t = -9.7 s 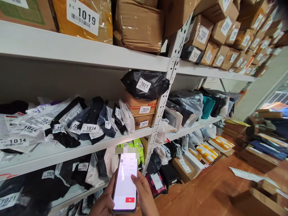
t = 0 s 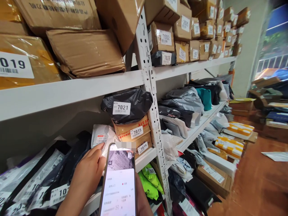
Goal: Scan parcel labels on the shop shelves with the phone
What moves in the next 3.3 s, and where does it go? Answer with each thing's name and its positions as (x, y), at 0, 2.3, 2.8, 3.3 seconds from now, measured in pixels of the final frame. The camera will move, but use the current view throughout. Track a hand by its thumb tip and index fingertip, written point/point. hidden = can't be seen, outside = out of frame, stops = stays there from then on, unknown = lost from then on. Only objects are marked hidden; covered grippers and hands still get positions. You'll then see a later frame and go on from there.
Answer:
smartphone: (119, 183) hidden (154, 185) (158, 184)
white plastic mailer parcel: (103, 138) (111, 147) (120, 148) (117, 147)
left hand: (104, 155)/(106, 155) (104, 155)/(105, 154) (116, 138)/(114, 142) (116, 144)/(112, 142)

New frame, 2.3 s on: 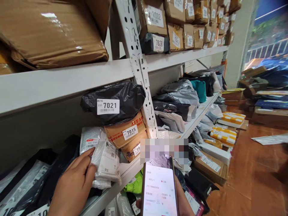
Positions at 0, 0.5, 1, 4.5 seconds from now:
white plastic mailer parcel: (100, 153) (109, 155) (106, 154) outside
left hand: (94, 163)/(97, 160) (108, 141)/(106, 146) (108, 148)/(103, 146) unknown

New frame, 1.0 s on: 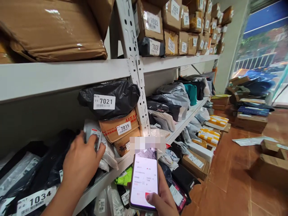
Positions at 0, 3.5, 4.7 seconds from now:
white plastic mailer parcel: (100, 146) outside hidden

